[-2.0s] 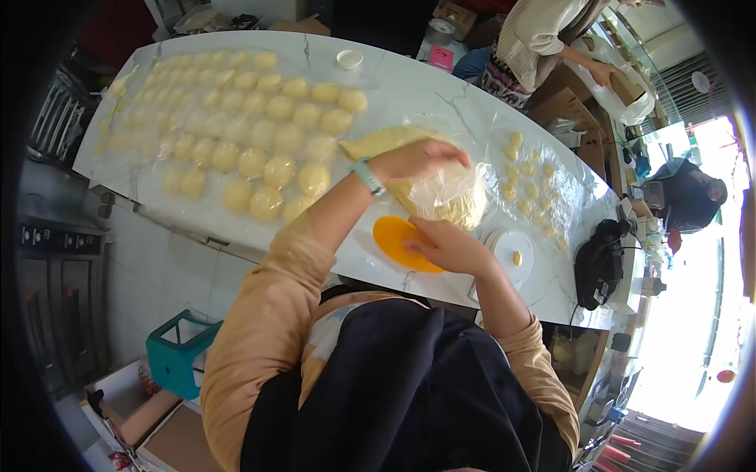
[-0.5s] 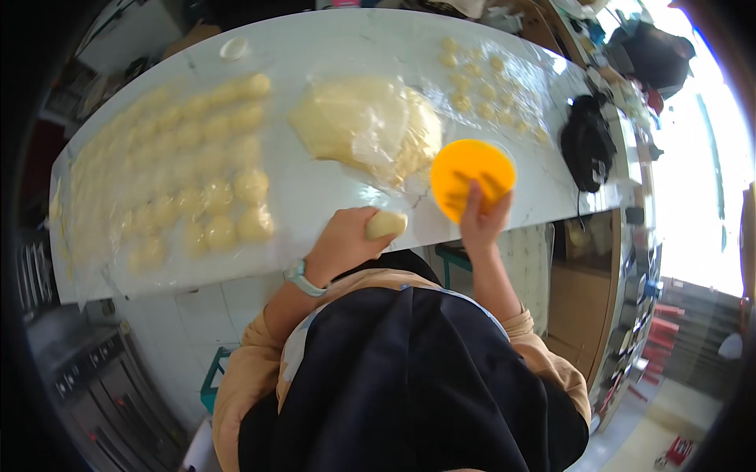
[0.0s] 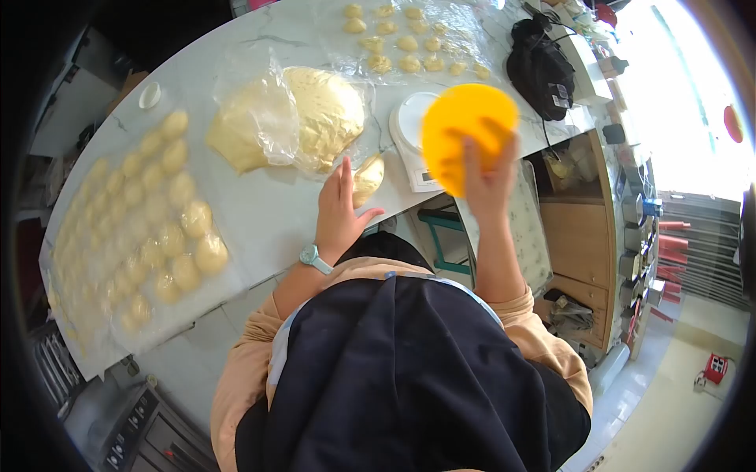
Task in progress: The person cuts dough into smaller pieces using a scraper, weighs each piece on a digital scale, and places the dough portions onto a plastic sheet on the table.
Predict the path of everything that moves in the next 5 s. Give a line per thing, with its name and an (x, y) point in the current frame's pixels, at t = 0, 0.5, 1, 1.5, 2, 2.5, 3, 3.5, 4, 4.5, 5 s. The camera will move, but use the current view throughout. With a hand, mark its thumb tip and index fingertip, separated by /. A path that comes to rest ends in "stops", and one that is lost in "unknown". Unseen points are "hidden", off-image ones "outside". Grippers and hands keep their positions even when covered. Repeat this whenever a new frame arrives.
orange plastic dough scraper: (468, 136) (342, 170) (453, 148) (555, 143) (554, 126) (352, 160) (486, 124) (544, 138) (500, 130) (492, 114) (427, 137)
oblong chunk of dough: (367, 179) (356, 199) (385, 174) (395, 170) (385, 166) (367, 192) (387, 170) (387, 170) (386, 164) (383, 167) (381, 170)
left hand: (382, 207)/(356, 162) (357, 210)/(349, 195) (378, 183)/(377, 177) (404, 164)/(397, 143) (394, 179)/(383, 156) (369, 203)/(358, 191) (399, 146)/(397, 138) (391, 149)/(381, 141) (400, 181)/(386, 157) (419, 113)/(430, 100) (372, 207)/(365, 200)
right hand: (466, 141)/(480, 125) (358, 180)/(347, 156) (454, 153)/(467, 138) (561, 144)/(571, 139) (560, 126)/(569, 121) (368, 170)/(355, 147) (488, 124)/(500, 112) (550, 136)/(559, 133) (516, 130)/(507, 121) (507, 110)/(493, 103) (443, 138)/(433, 112)

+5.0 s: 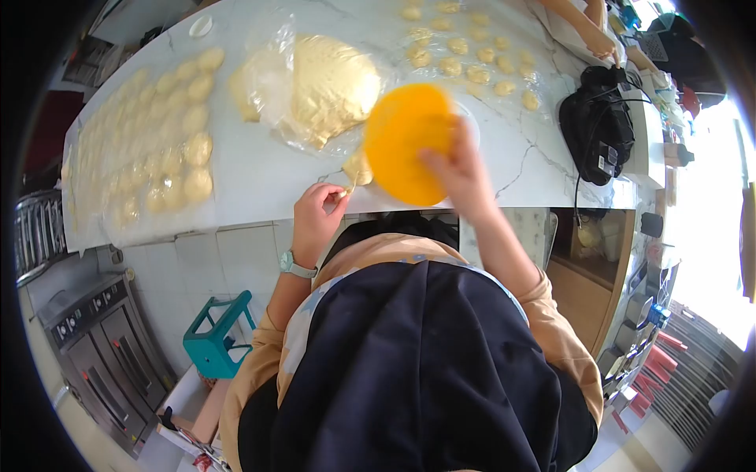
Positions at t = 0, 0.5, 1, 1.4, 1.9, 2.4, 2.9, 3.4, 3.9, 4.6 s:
orange plastic dough scraper: (411, 144) (432, 159) (545, 202) (550, 192) (529, 127) (552, 52) (547, 94) (529, 144) (532, 146) (532, 116)
oblong chunk of dough: (358, 168) (358, 168) (358, 168) (358, 168) hidden hidden hidden (389, 152) (374, 162) (373, 161)
clump of small dough bits: (437, 131) (437, 131) (437, 131) (437, 131) (446, 130) (504, 109) hidden hidden hidden hidden
clear plastic sheet: (468, 47) (468, 47) (468, 47) (468, 47) (468, 47) (477, 31) (498, 36) (473, 43) stops
left hand: (346, 197)/(341, 188) (332, 159)/(333, 149) (367, 158)/(365, 148) (363, 190)/(354, 176) (450, 150)/(467, 142) (520, 107)/(526, 102) (520, 37)/(524, 20) (388, 138)/(387, 128) (384, 193)/(369, 153) (378, 177)/(367, 152)
right hand: (428, 151)/(430, 120) (434, 174)/(450, 155) (548, 212)/(572, 208) (555, 201)/(574, 196) (542, 133)/(532, 123) (570, 65)/(557, 56) (564, 105)/(552, 96) (543, 150)/(536, 142) (543, 157)/(540, 150) (546, 101)/(548, 88)

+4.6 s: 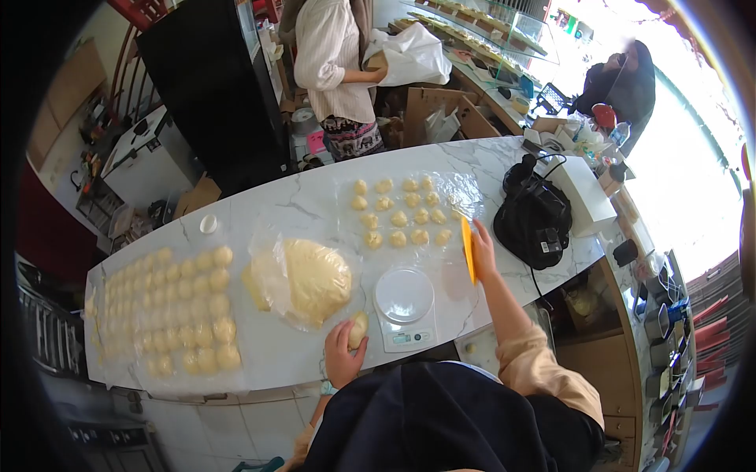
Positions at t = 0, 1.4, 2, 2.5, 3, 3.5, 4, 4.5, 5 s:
orange plastic dough scraper: (468, 249) (441, 170) (359, 249) (305, 329) (425, 270) (484, 284) (412, 309) (331, 346) (476, 302)
oblong chunk of dough: (357, 329) (343, 326) (348, 326) (338, 349) (344, 340) (351, 330) stops
small dough portion: hidden hidden hidden hidden (364, 321) (396, 295) (340, 351) (312, 366) (395, 287)
left hand: (364, 340)/(351, 324) (345, 336)/(337, 325) (362, 341)/(343, 325) (343, 351)/(331, 344) (353, 317)/(364, 310) (371, 326)/(363, 313) (354, 347)/(343, 338) (316, 363)/(312, 357) (400, 307)/(387, 284)
right hand: (472, 232)/(472, 219) (447, 164)/(448, 150) (355, 242)/(355, 233) (324, 337)/(316, 322) (429, 276)/(444, 260) (489, 284)/(503, 275) (420, 315)/(427, 295) (340, 359)/(341, 338) (478, 310)/(500, 298)

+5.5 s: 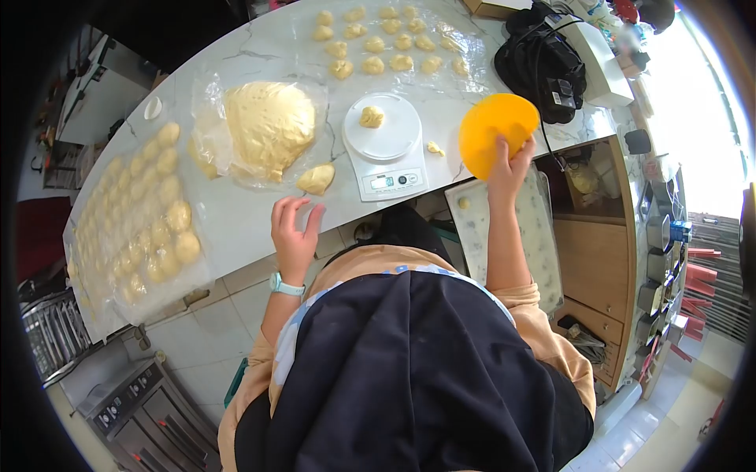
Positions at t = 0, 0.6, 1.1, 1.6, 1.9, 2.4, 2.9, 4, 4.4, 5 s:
orange plastic dough scraper: (496, 135) (517, 148) (478, 41) (468, 39) (462, 66) (510, 115) (480, 107) (388, 214) (416, 149) (432, 144)
oblong chunk of dough: (315, 179) (315, 179) (315, 179) (315, 179) (315, 179) (315, 179) (321, 175) (317, 188) (312, 195) (317, 180)
small dough portion: (372, 117) (371, 103) (445, 94) (347, 44) (300, 29) stops
clear plastic sheet: (387, 42) (387, 42) (380, 34) (369, 19) (363, 32) (369, 33) stops
left hand: (320, 208)/(308, 200) (381, 108)/(382, 95) (448, 98)/(449, 95) (305, 26)/(299, 19) (289, 59)/(288, 41) (448, 166)/(453, 159) (320, 181)/(314, 161) (312, 195)/(305, 178) (326, 209)/(309, 186) (323, 204)/(319, 176)
right hand: (504, 136)/(520, 127) (530, 144)/(528, 134) (475, 35)/(447, 28) (470, 32)/(434, 26) (457, 60)/(430, 58) (503, 106)/(470, 97) (481, 102)/(442, 92) (366, 168)/(358, 164) (410, 114)/(394, 125) (429, 111)/(409, 120)

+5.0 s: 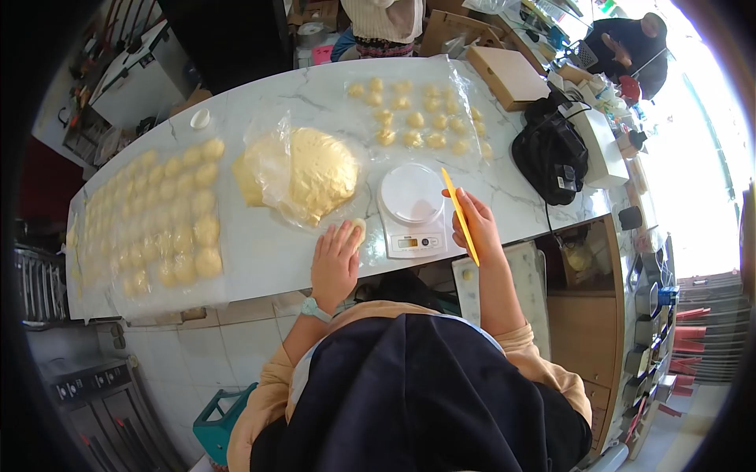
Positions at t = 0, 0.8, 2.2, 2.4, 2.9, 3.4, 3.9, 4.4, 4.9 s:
orange plastic dough scraper: (461, 216) (488, 208) (488, 208) (488, 208) (488, 208) (487, 208) (496, 207) (317, 219) (461, 190)
oblong chunk of dough: (356, 231) (351, 236) (353, 237) (354, 238) (352, 239) (353, 239) (349, 243) (339, 252) hidden
left hand: (356, 254)/(358, 229) (349, 249)/(345, 235) (351, 251)/(345, 238) (358, 255)/(349, 239) (359, 255)/(346, 237) (354, 252)/(345, 235) (357, 252)/(343, 233) (344, 258)/(335, 246) (378, 202)/(386, 199)
right hand: (464, 189)/(445, 194) (509, 198)/(498, 197) (509, 200)/(498, 199) (509, 200)/(498, 199) (509, 200)/(498, 199) (508, 200)/(497, 199) (510, 198)/(501, 197) (328, 230)/(329, 209) (461, 194)/(480, 184)

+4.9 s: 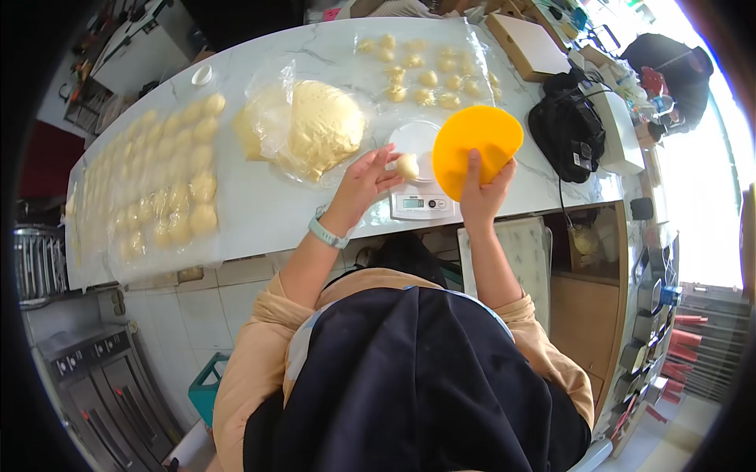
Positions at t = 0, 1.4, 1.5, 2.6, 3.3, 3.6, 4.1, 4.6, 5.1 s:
orange plastic dough scraper: (475, 150) (380, 170) (346, 178) (381, 185) (514, 177) (516, 173) (518, 167) (544, 165) (539, 149)
small dough portion: (406, 166) (424, 155) (424, 155) (424, 155) (424, 155) (424, 155) (432, 162) (400, 106) (368, 56)
left hand: (384, 156)/(393, 155) (338, 215)/(322, 215) (335, 214)/(323, 212) (366, 227)/(364, 221) (391, 164)/(390, 154) (361, 218)/(357, 214) (434, 172)/(442, 163) (353, 62)/(356, 58) (353, 59)/(354, 50)
right hand: (475, 153)/(495, 146) (384, 180)/(394, 155) (360, 188)/(363, 163) (386, 201)/(393, 180) (513, 181)/(534, 174) unknown

